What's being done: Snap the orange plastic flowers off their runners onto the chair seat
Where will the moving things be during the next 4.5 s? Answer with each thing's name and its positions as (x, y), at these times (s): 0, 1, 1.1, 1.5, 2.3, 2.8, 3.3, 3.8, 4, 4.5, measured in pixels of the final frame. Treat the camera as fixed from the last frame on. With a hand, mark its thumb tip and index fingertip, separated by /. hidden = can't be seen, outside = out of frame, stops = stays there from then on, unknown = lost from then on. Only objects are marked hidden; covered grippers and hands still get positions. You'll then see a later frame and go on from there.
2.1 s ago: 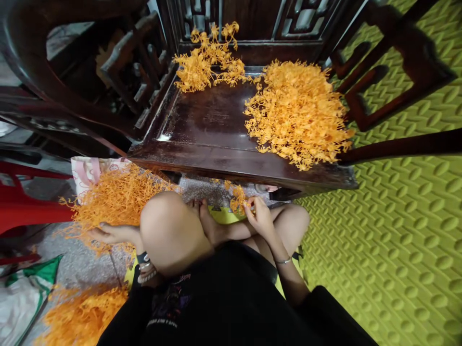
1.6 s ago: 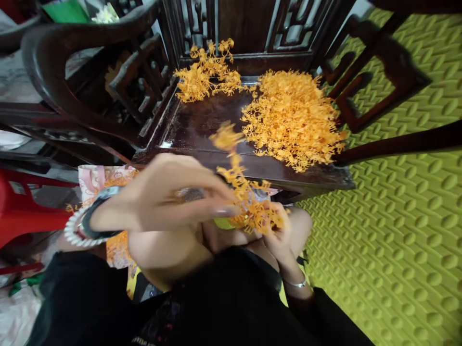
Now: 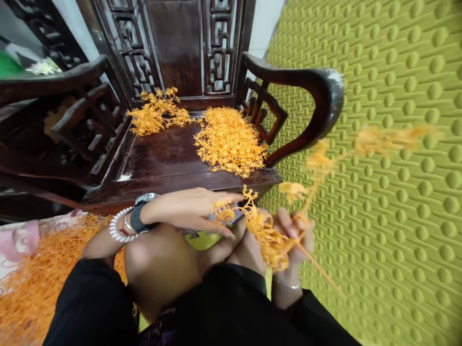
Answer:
orange plastic flower sprig: (292, 221) (243, 174) (247, 180) (255, 192) (213, 223) (235, 228) (246, 229) (244, 227) (238, 232) (239, 222)
left hand: (232, 232)/(243, 201) (239, 160)/(239, 162) (241, 165)/(244, 164) (254, 193)/(256, 176) (234, 185)/(218, 160) (233, 229)/(233, 225) (246, 230)/(247, 223) (247, 213)/(240, 231) (242, 216)/(233, 232) (240, 232)/(228, 242)
right hand: (309, 218)/(294, 227) (242, 220)/(241, 216) (253, 220)/(253, 212) (236, 212)/(258, 183) (226, 241)/(220, 235) (269, 248)/(246, 222) (275, 223)/(271, 222) (306, 240)/(267, 219) (293, 231)/(257, 228) (337, 220)/(293, 196)

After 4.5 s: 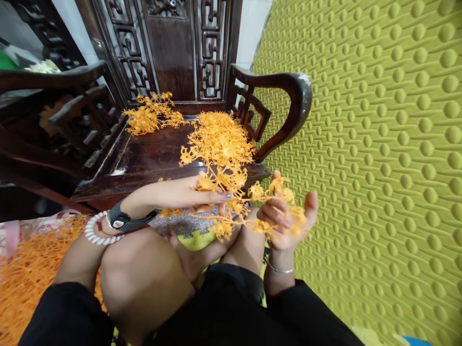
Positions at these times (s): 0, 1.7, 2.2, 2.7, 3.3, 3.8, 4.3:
orange plastic flower sprig: (231, 197) (210, 208) (189, 213) (178, 226) (197, 210) (190, 214) (184, 214)
left hand: (231, 199)/(221, 213) (228, 183)/(222, 191) (209, 185)/(223, 185) (210, 192)/(226, 217) (211, 198)/(213, 211) (203, 192)/(210, 208) (202, 192)/(206, 204)
right hand: (314, 190)/(277, 174) (219, 217)/(250, 173) (249, 177)/(240, 178) (225, 199)/(238, 170) (246, 172)/(249, 187) (219, 209)/(222, 193) (228, 196)/(218, 175)

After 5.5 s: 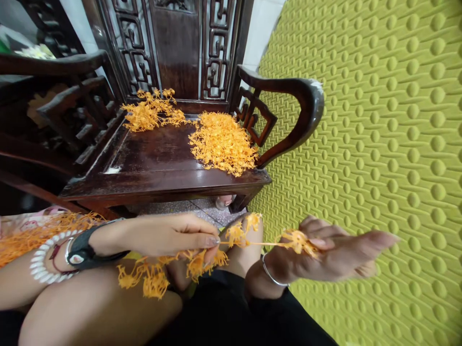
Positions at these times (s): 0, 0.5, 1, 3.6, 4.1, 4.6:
orange plastic flower sprig: (209, 252) (214, 270) (200, 238) (184, 211) (185, 214) (199, 223)
left hand: (223, 242)/(206, 266) (229, 257)/(216, 290) (204, 218)/(199, 247) (177, 181)/(192, 200) (204, 198)/(217, 197) (215, 211)/(201, 243)

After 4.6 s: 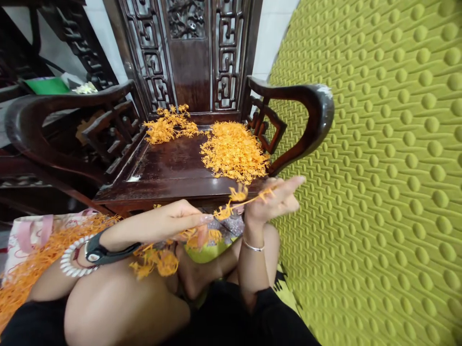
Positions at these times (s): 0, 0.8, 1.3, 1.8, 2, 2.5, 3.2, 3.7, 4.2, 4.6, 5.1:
orange plastic flower sprig: (199, 231) (150, 236) (163, 242) (175, 242) (177, 242) (187, 251) (169, 240) (178, 226) (165, 240) (162, 215) (171, 197)
handful of orange plastic flowers: hidden hidden hidden hidden hidden hidden hidden hidden (337, 145) (253, 135) (245, 138)
left hand: (213, 220)/(201, 250) (172, 209)/(161, 243) (196, 218)/(185, 244) (204, 214)/(184, 242) (205, 215)/(188, 243) (212, 229)/(199, 261) (189, 210)/(170, 246) (197, 197)/(186, 229) (185, 193)/(191, 231) (153, 176)/(167, 198) (177, 183)/(193, 179)
right hand: (295, 178)/(266, 202) (243, 136)/(249, 141) (210, 226)/(198, 183) (208, 217)/(211, 209) (221, 201)/(230, 218) (275, 198)/(262, 226) (247, 144)/(249, 147) (234, 175)/(222, 186) (348, 141)/(316, 138) (252, 141)/(248, 135) (242, 134)/(243, 134)

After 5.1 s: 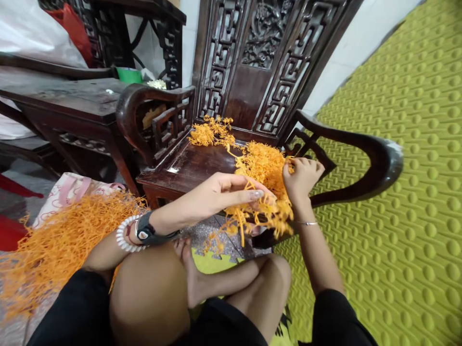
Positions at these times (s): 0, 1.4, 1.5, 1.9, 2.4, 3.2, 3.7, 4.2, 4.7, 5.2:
orange plastic flower sprig: (249, 204) (227, 177) (241, 195) (250, 187) (255, 198) (265, 204) (250, 211) (226, 226) (231, 224) (221, 218)
handful of orange plastic flowers: hidden (457, 274) (383, 226) (291, 165) hidden hidden hidden hidden hidden hidden
left hand: (264, 194)/(273, 194) (248, 174)/(257, 179) (243, 171)/(253, 177) (248, 158)/(264, 161) (262, 167)/(278, 176) (258, 179)/(244, 177) (281, 207)/(263, 205) (249, 214)/(237, 236) (258, 208)/(246, 228) (232, 208)/(216, 231)
right hand: (289, 161)/(287, 161) (455, 251)/(435, 258) unknown

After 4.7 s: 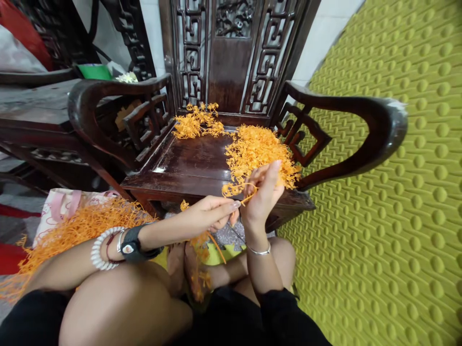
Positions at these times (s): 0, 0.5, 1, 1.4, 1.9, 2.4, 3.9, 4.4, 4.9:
orange plastic flower sprig: (213, 223) (199, 219) (195, 197) (212, 214) (227, 243) (205, 219) hidden hidden (191, 179)
small bunch of orange flower sprigs: (198, 122) (198, 122) (198, 122) (198, 122) (198, 122) (198, 122) (200, 125) (185, 122) (196, 126)
handful of orange plastic flowers: hidden (441, 231) (274, 139) hidden hidden hidden hidden hidden hidden
left hand: (240, 201)/(231, 224) (210, 207)/(195, 233) (213, 178)/(210, 198) (232, 211)/(210, 220) (248, 241)/(224, 255) (230, 203)/(211, 220) unknown
right hand: (282, 163)/(257, 180) outside/(429, 222) (271, 136)/(270, 138) (235, 217)/(238, 189) (362, 221)/(330, 237) unknown

